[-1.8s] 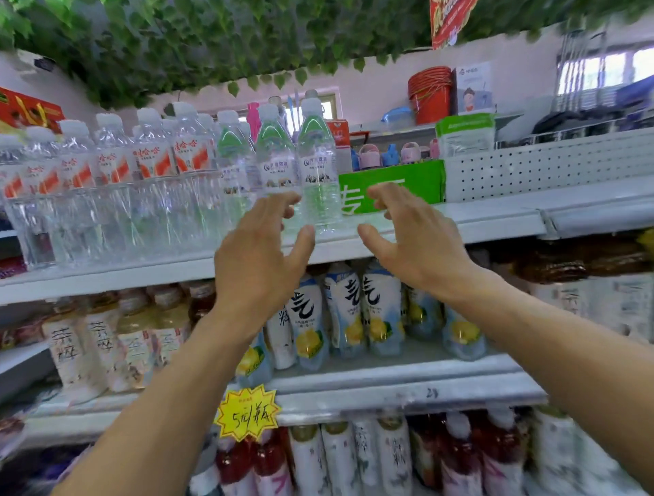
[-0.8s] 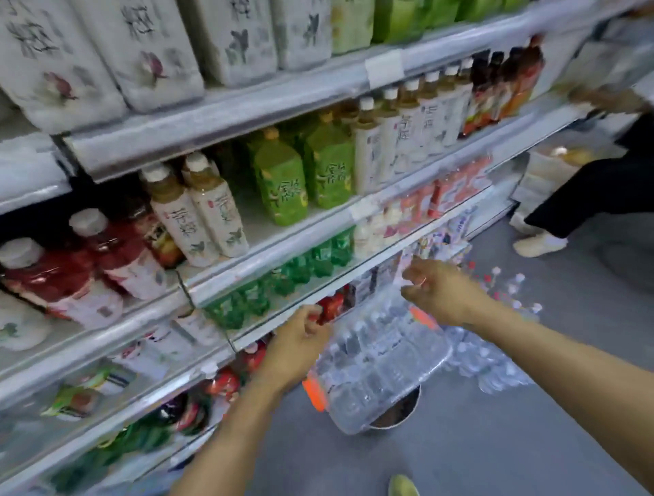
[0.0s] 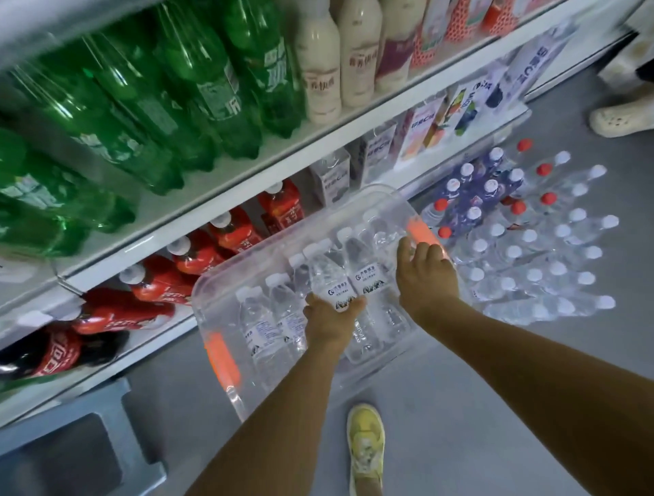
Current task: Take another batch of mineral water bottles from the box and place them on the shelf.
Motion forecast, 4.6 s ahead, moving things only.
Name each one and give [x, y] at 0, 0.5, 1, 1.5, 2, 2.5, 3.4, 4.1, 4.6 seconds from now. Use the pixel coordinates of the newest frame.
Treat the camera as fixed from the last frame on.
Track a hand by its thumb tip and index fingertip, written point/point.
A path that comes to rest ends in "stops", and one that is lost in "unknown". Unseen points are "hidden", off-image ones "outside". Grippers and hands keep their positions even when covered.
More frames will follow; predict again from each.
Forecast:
clear mineral water bottle: [390, 256] [391, 295] outside hidden hidden hidden hidden hidden hidden
clear mineral water bottle: [337, 299] [313, 324] outside hidden hidden hidden hidden hidden hidden
left hand: [364, 296]/[316, 297] [322, 309]/[315, 316] outside unknown
right hand: [411, 285]/[415, 237] [381, 297]/[389, 296] outside unknown

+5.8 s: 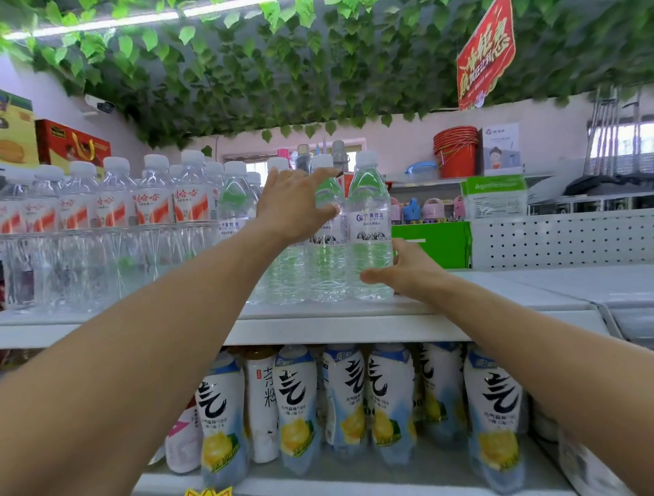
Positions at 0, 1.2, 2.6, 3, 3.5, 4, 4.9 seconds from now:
clear mineral water bottle: [370, 227] hidden hidden hidden hidden hidden [372, 214]
clear mineral water bottle: hidden hidden outside hidden outside outside [492, 328]
clear mineral water bottle: hidden hidden outside outside outside outside [390, 393]
left hand: [338, 202]/[333, 164] outside unknown
right hand: [359, 276]/[379, 248] outside unknown

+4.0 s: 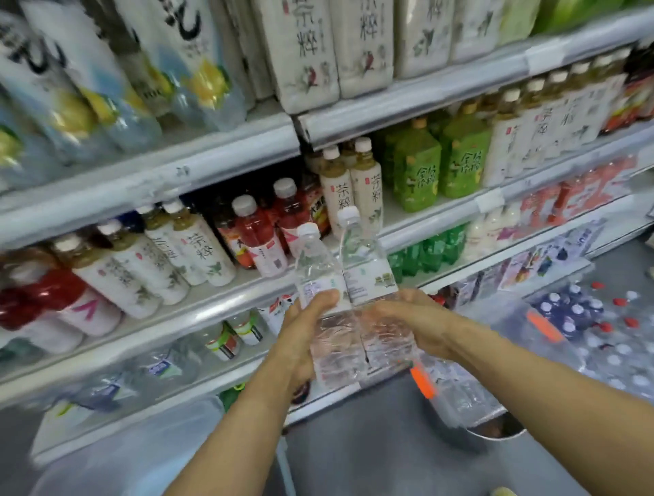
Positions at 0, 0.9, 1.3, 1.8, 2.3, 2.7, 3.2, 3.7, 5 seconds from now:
clear mineral water bottle: [373, 291] outside outside outside outside outside outside outside hidden
clear mineral water bottle: [327, 307] outside outside outside outside outside outside outside outside
left hand: [345, 295]/[332, 292] outside outside outside outside outside outside outside unknown
right hand: [362, 317]/[351, 301] outside outside outside outside outside outside outside outside

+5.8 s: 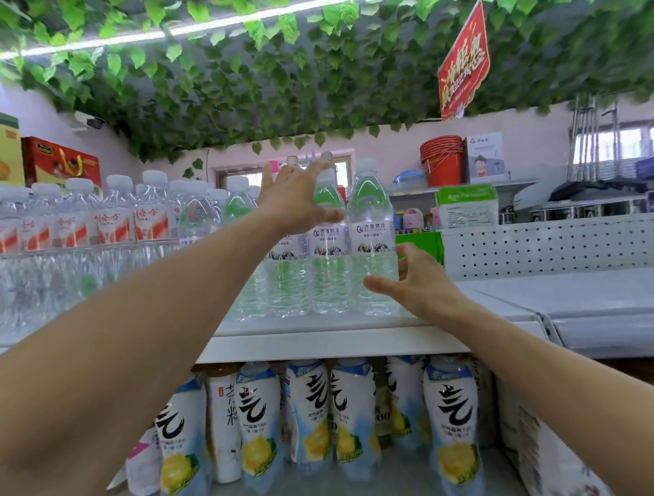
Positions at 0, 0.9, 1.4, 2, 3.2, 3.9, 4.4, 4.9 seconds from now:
left hand: [346, 213]/[327, 157] [367, 241]/[344, 202] outside outside outside outside outside outside
right hand: [361, 280]/[383, 253] [407, 289]/[414, 247] outside outside unknown

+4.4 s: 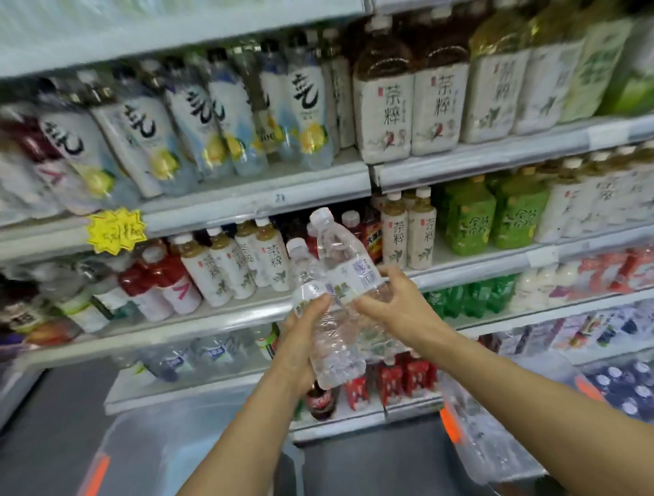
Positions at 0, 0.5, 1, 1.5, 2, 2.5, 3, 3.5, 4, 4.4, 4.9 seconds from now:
clear mineral water bottle: [356, 286] [276, 130] outside outside outside outside outside outside hidden hidden hidden
clear mineral water bottle: [324, 315] [222, 170] outside outside outside outside outside outside outside outside outside
left hand: [335, 293]/[322, 296] [250, 155]/[249, 160] outside outside outside outside outside outside outside outside outside
right hand: [348, 301]/[365, 271] [254, 170]/[278, 130] outside outside outside outside outside outside outside outside outside

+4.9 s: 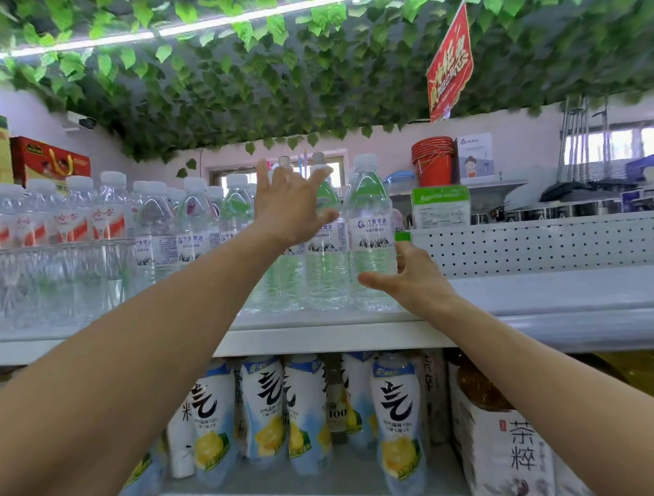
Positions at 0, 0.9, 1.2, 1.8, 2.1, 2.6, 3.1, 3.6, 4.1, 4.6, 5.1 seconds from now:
clear mineral water bottle: hidden hidden hidden hidden hidden outside hidden outside outside outside [521, 268]
clear mineral water bottle: hidden hidden hidden hidden hidden outside outside outside outside outside [419, 354]
left hand: [340, 208]/[327, 163] [342, 228]/[326, 184] [407, 391]/[396, 347] outside unknown
right hand: [357, 273]/[380, 251] [369, 272]/[392, 244] [471, 376]/[469, 344] outside unknown

